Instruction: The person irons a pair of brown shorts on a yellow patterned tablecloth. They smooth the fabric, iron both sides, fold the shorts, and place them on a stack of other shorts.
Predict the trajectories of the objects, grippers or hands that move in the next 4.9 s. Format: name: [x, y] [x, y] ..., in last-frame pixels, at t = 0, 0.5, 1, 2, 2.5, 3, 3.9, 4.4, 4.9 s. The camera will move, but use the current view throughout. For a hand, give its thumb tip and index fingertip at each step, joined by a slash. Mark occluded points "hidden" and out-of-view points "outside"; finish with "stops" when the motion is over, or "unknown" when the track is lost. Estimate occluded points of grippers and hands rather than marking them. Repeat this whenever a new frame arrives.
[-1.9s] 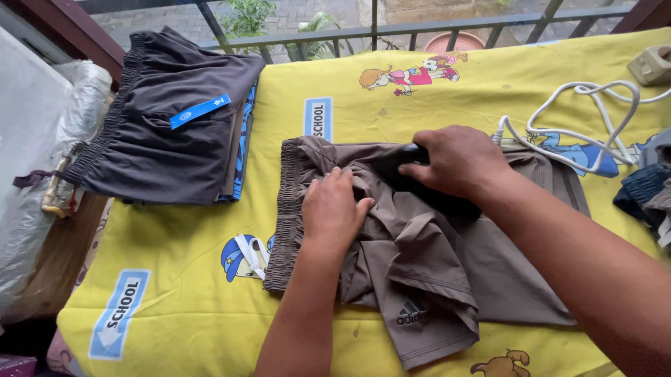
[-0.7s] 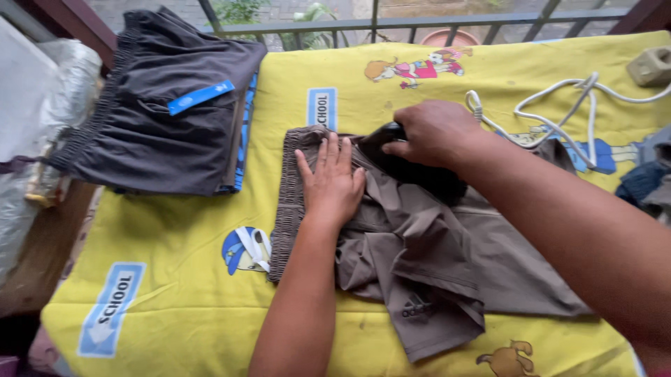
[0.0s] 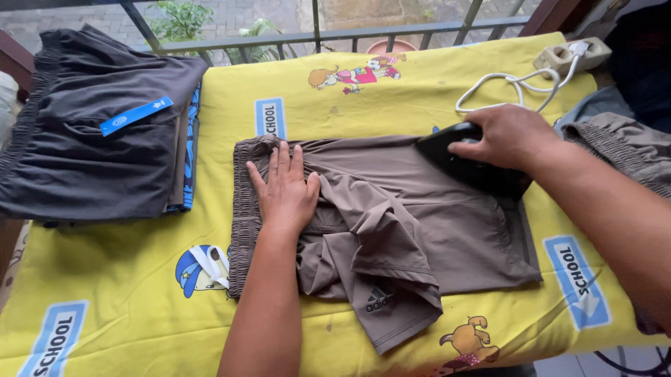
brown shorts: [386, 220] [386, 220] [386, 220] [384, 210] [382, 211] [385, 212] [383, 178] [383, 217] [371, 204]
black clothes iron: [472, 159] [494, 112] [481, 63] stops
left hand: [315, 177]/[297, 149] [313, 173]/[296, 147] [311, 177]/[302, 146] [332, 184]/[305, 136] [323, 178]/[290, 139] [291, 169]/[291, 130] [258, 196]/[266, 196] [217, 192]/[210, 223] [261, 170]/[241, 161]
right hand: [451, 149]/[467, 134] [476, 92]/[503, 84] [496, 68]/[505, 64] [479, 116]/[482, 115] [507, 125]/[498, 113] [459, 153]/[459, 122] [512, 166]/[488, 168] [492, 203]/[481, 197] [457, 170]/[449, 157]

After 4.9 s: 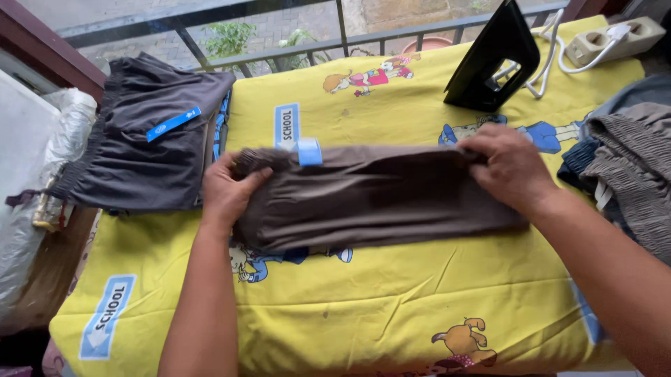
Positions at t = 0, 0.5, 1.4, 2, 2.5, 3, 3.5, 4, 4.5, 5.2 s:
brown shorts: [377, 197] [379, 161] [395, 208] [389, 196] [379, 200] [375, 201] [382, 201] stops
black clothes iron: [493, 61] [493, 61] [493, 61] [493, 61] [493, 61] [493, 61] [493, 61] [493, 61] [493, 61] [490, 126]
left hand: [273, 164]/[257, 156] [276, 199]/[250, 192] [281, 165]/[256, 159] [259, 164]/[230, 134] [464, 253]/[460, 248] [510, 242]/[508, 238] [522, 241]/[510, 199] [498, 251]/[446, 179] [494, 254]/[442, 183] [495, 256]/[433, 186]
right hand: [468, 163]/[459, 150] [474, 176]/[508, 138] [453, 146]/[479, 124] [447, 130]/[463, 95] [452, 131]/[467, 103] [446, 123]/[461, 111] [451, 127]/[454, 96] [433, 157]/[441, 124] [449, 131]/[457, 128] [468, 99]/[506, 91]

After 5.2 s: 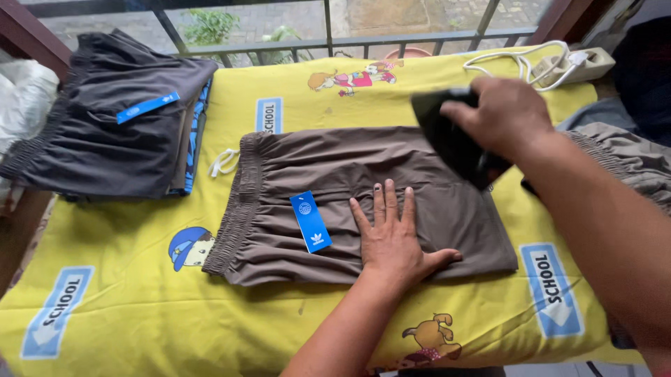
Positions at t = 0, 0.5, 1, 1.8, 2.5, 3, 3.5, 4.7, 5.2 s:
black clothes iron: [461, 134] [442, 146] [479, 225] [410, 234] [379, 240] [363, 235] [333, 240] [265, 267] [325, 269]
left hand: [461, 256]/[408, 188] [459, 260]/[408, 191] [433, 229]/[403, 192] [386, 259]/[347, 199] [343, 205]/[315, 154] [299, 261]/[254, 220] [270, 245]/[244, 217] [189, 252]/[140, 226] [253, 238]/[227, 214]
right hand: [443, 108]/[477, 103] [420, 112]/[451, 110] [461, 190]/[491, 188] [386, 209]/[414, 202] [350, 226]/[367, 208] [334, 225]/[355, 204] [308, 232]/[323, 212] [230, 260]/[257, 240] [300, 266]/[318, 242]

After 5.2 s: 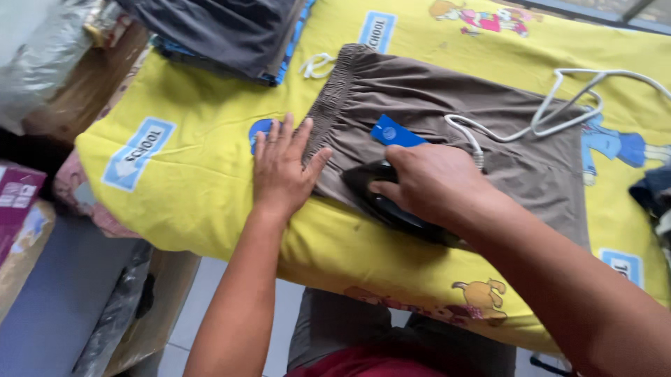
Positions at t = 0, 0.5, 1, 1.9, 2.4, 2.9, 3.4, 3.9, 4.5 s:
black clothes iron: [401, 201] [581, 227] [548, 154] [444, 106] [401, 86] [418, 82] [381, 94] [361, 70] [527, 120]
left hand: [332, 151]/[311, 121] [319, 157]/[304, 123] [408, 143]/[383, 89] [392, 117]/[361, 73] [380, 107]/[340, 75] [366, 112]/[338, 75] [314, 81]/[287, 57] [365, 106]/[343, 67] [364, 105]/[345, 76]
right hand: [380, 189]/[401, 174] [571, 194]/[612, 207] [537, 125]/[565, 118] [429, 103]/[446, 75] [383, 68]/[410, 57] [398, 53]/[433, 51] [366, 90]/[387, 70] [338, 44]/[369, 38] [506, 96]/[541, 95]

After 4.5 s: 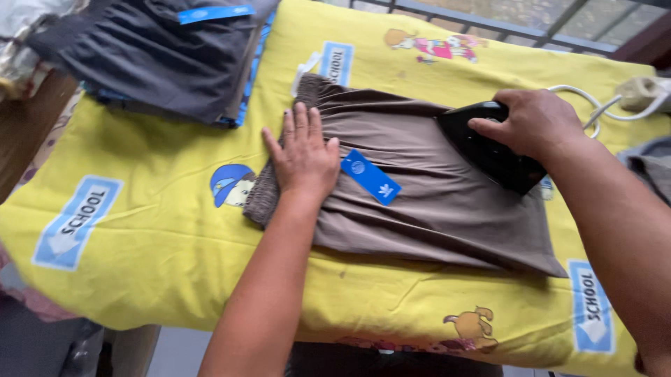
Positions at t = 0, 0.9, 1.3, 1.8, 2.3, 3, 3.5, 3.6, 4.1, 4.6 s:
black clothes iron: [493, 145] [539, 185] [576, 183] [584, 193] [504, 155] [501, 214] [501, 205] [511, 220] [453, 233] [440, 234]
left hand: [335, 138]/[313, 108] [447, 187]/[436, 156] [529, 231]/[523, 225] [363, 117]/[338, 94] [506, 304]/[504, 257] [475, 306]/[449, 238] [468, 316]/[445, 240] [447, 293]/[432, 230] [309, 200]/[308, 198] [287, 250]/[281, 209]
right hand: [472, 124]/[502, 120] [536, 142]/[563, 150] [583, 145]/[608, 153] [586, 165]/[599, 158] [496, 117]/[520, 117] [490, 177]/[507, 170] [485, 170]/[506, 166] [490, 197]/[521, 199] [435, 231]/[450, 216] [417, 227]/[446, 215]

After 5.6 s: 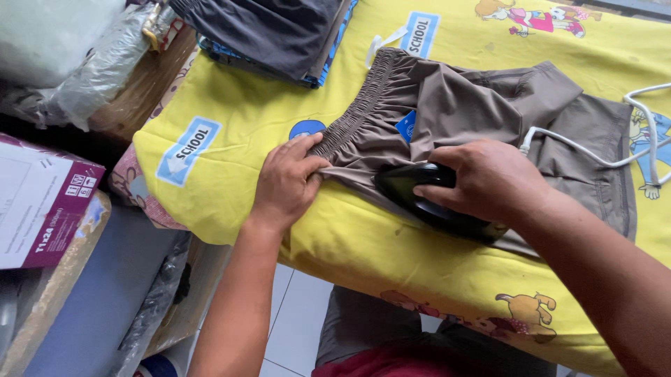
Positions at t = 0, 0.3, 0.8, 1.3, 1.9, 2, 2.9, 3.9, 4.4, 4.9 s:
brown shorts: [477, 155] [480, 153] [478, 153] [478, 153] [478, 153] [478, 153] [478, 153] [478, 162] [483, 160] [465, 166]
black clothes iron: [442, 199] [458, 211] [401, 197] [520, 223] [584, 179] [595, 162] [586, 147] [569, 145] [561, 135] [534, 129]
left hand: [328, 170]/[328, 169] [323, 167]/[323, 172] [330, 153]/[340, 133] [444, 225]/[430, 159] [537, 250]/[562, 206] [536, 250]/[560, 216] [568, 148]/[581, 119] [499, 125]/[481, 112] [577, 273]/[524, 261] [443, 137]/[412, 88]
right hand: [425, 192]/[431, 172] [457, 216]/[457, 190] [371, 195]/[391, 177] [504, 217]/[519, 200] [573, 139]/[607, 152] [582, 120]/[619, 129] [576, 107]/[606, 113] [551, 117]/[565, 114] [544, 106]/[570, 112] [516, 107]/[536, 103]

